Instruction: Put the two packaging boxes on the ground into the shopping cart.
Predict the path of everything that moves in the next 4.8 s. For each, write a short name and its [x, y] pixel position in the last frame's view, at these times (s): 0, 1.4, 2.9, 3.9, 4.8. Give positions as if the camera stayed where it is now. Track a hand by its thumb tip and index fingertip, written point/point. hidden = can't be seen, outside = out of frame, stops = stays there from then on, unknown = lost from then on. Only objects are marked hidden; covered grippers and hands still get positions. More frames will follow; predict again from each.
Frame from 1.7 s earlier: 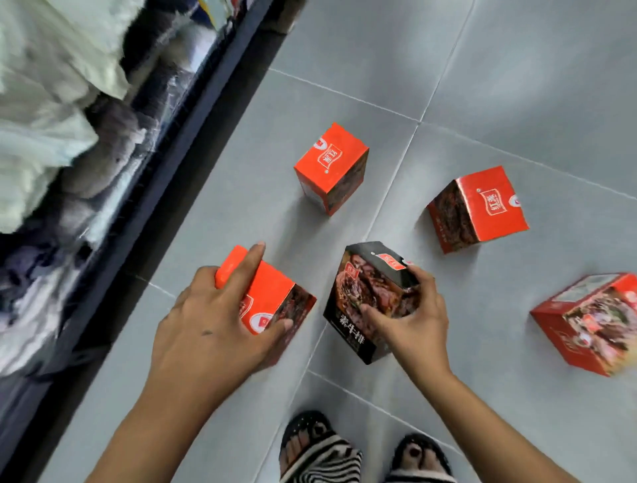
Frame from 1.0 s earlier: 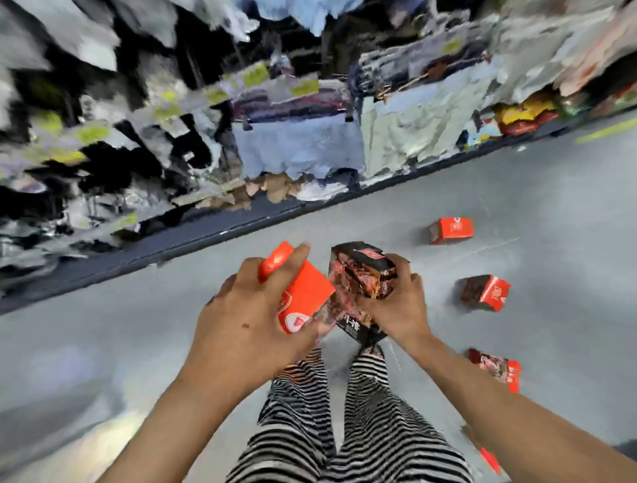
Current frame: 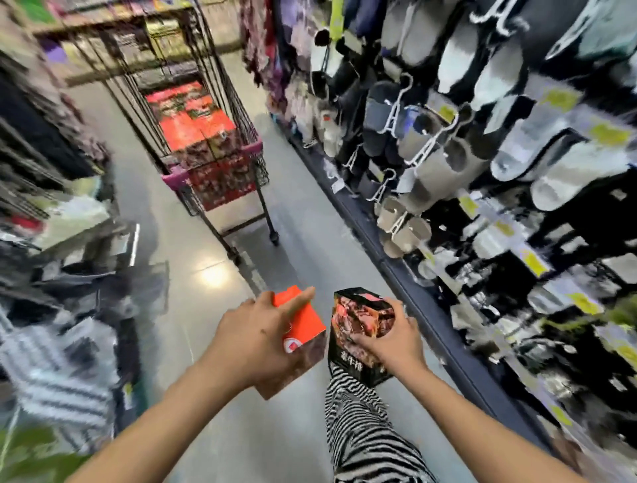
red packaging box: [295, 339] [146, 48] [150, 62] [146, 48] hidden
black packaging box: [362, 334] [198, 55] [175, 51] [175, 48] hidden
left hand: [315, 347]/[315, 279] [152, 52]/[140, 25] [157, 53]/[140, 53] [151, 40]/[134, 37] [279, 164]/[294, 152]
right hand: [352, 335]/[380, 299] [197, 59]/[204, 40] [172, 48]/[179, 35] [174, 48]/[187, 36] [285, 183]/[317, 189]

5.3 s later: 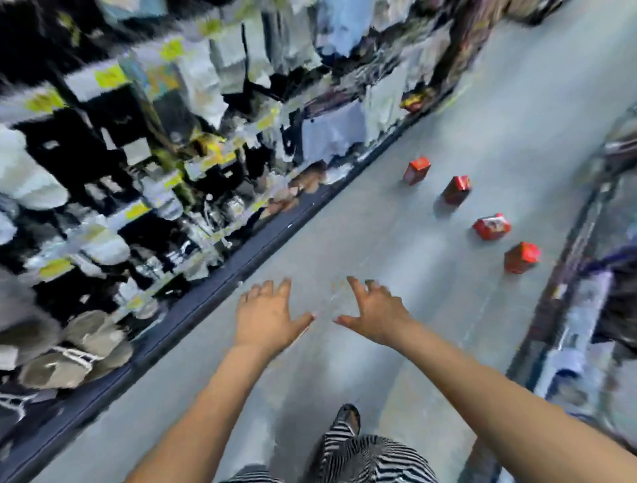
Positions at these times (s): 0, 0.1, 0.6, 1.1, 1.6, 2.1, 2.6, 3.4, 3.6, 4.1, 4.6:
red packaging box: [417, 170] [417, 170] [417, 170] [417, 170] [417, 170] [418, 170] [430, 150] [417, 84] [381, 111] [247, 287] outside
red packaging box: [457, 190] [457, 190] [457, 190] [457, 190] [457, 190] [456, 189] [466, 168] [452, 87] [412, 95] [266, 219] [61, 378]
left hand: [316, 311]/[287, 276] [353, 282]/[328, 246] [438, 170]/[432, 149] [461, 138]/[453, 126] [429, 181]/[431, 169] [421, 174]/[425, 161] [432, 154]/[439, 139] [425, 88]/[420, 54] [389, 111]/[375, 73] [254, 275]/[201, 252] [94, 480]/outside
right hand: [332, 315]/[350, 274] [364, 288]/[381, 251] [463, 187]/[482, 173] [493, 156]/[507, 157] [455, 189]/[471, 182] [446, 197]/[463, 185] [461, 173]/[473, 162] [461, 97]/[457, 66] [425, 106]/[412, 74] [285, 229]/[245, 201] [102, 361]/[8, 382]

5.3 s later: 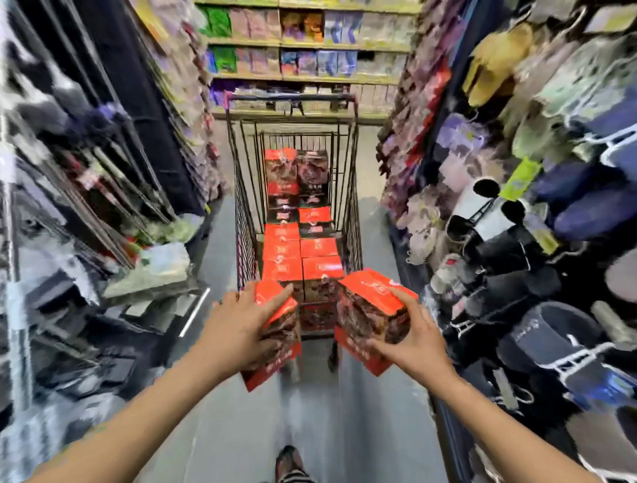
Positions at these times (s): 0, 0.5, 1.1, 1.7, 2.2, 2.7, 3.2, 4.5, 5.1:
red packaging box: [272, 331] [279, 199] [292, 172] [283, 174] [285, 172] [285, 174] [285, 175] [283, 180] [283, 180]
red packaging box: [373, 319] [341, 209] [335, 182] [315, 179] stops
left hand: [283, 334]/[293, 279] [278, 217]/[294, 185] [289, 187]/[303, 166] [288, 188]/[292, 166] [291, 160]/[278, 153] [297, 167]/[281, 155] [293, 180]/[284, 156] [304, 151]/[296, 145] [274, 157]/[277, 166]
right hand: [366, 344]/[385, 289] [335, 223]/[355, 192] [333, 192]/[344, 170] [318, 188]/[322, 165] [312, 158]/[326, 152] [305, 166]/[322, 152] [307, 165]/[320, 158] [312, 155]/[334, 155] [313, 159]/[321, 163]

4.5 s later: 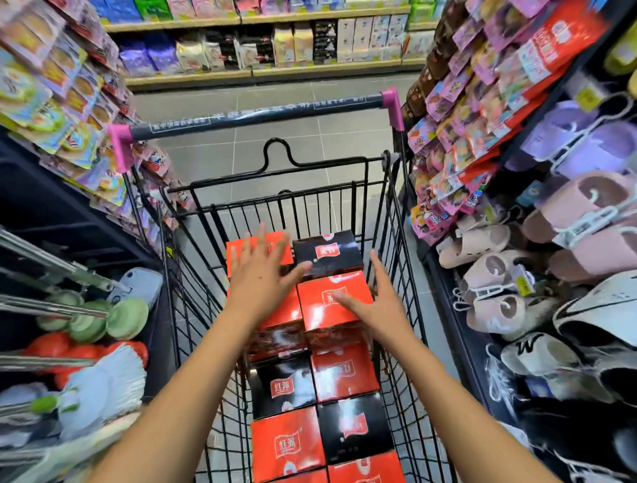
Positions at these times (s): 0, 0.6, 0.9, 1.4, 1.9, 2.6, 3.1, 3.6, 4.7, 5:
red packaging box: [259, 251] [268, 263] [267, 266] [266, 270] [265, 265] outside hidden hidden hidden hidden
black packaging box: [327, 255] [333, 255] [332, 258] [329, 261] [332, 258] outside hidden hidden hidden hidden
left hand: [308, 263]/[285, 229] [245, 267]/[254, 279] [245, 268]/[236, 255] [252, 276]/[233, 255] [259, 271]/[250, 271] outside unknown
right hand: [331, 295]/[368, 250] [326, 261]/[339, 256] [325, 262]/[345, 248] [324, 263]/[354, 234] [336, 272]/[361, 257] outside unknown

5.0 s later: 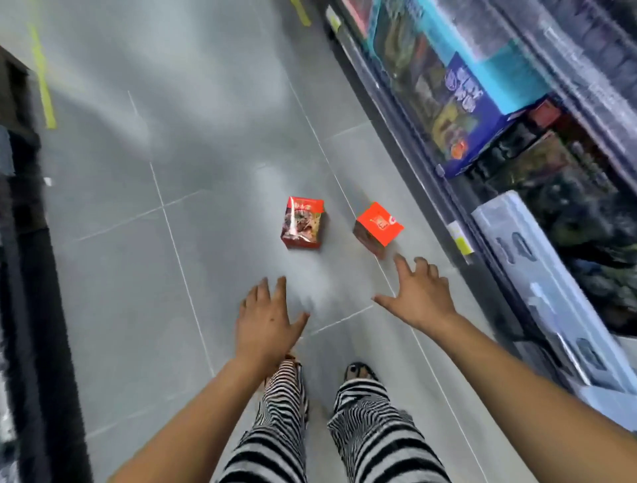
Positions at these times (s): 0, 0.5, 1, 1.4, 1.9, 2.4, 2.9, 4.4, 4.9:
red packaging box: [303, 222] [303, 222] [297, 221] [301, 237] [301, 233] [418, 328] hidden hidden hidden
red packaging box: [377, 229] [379, 228] [377, 230] [369, 235] [374, 240] [609, 342] hidden hidden hidden
left hand: [307, 306]/[280, 272] [319, 258]/[291, 230] [315, 224]/[291, 213] [315, 250]/[307, 214] [303, 253]/[311, 213] [421, 459]/[510, 292] unknown
right hand: [372, 293]/[397, 252] [367, 240]/[384, 219] [366, 243]/[382, 222] [356, 255]/[374, 232] [365, 258]/[383, 230] [628, 420]/outside unknown

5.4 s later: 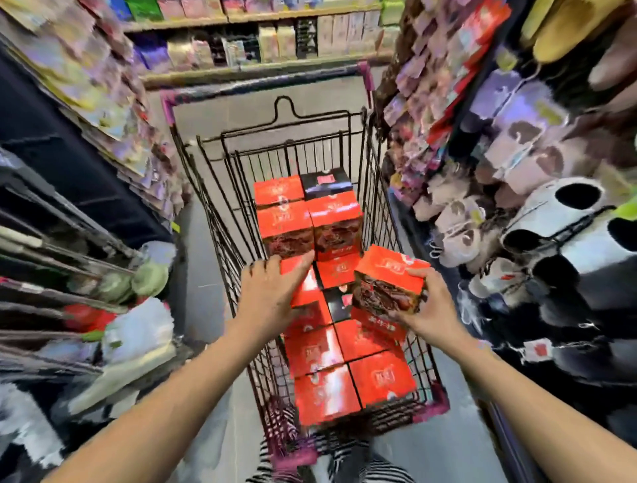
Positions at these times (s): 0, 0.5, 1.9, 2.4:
red packaging box: [300, 291] [298, 261] [296, 252] [295, 252]
red packaging box: [389, 289] [369, 267] [343, 244] [344, 244]
left hand: [310, 309]/[309, 249] [317, 279]/[311, 235] [296, 242]/[263, 225] [298, 235]/[263, 215]
right hand: [387, 313]/[405, 273] [374, 293]/[380, 255] [341, 234]/[357, 211] [343, 227]/[362, 209]

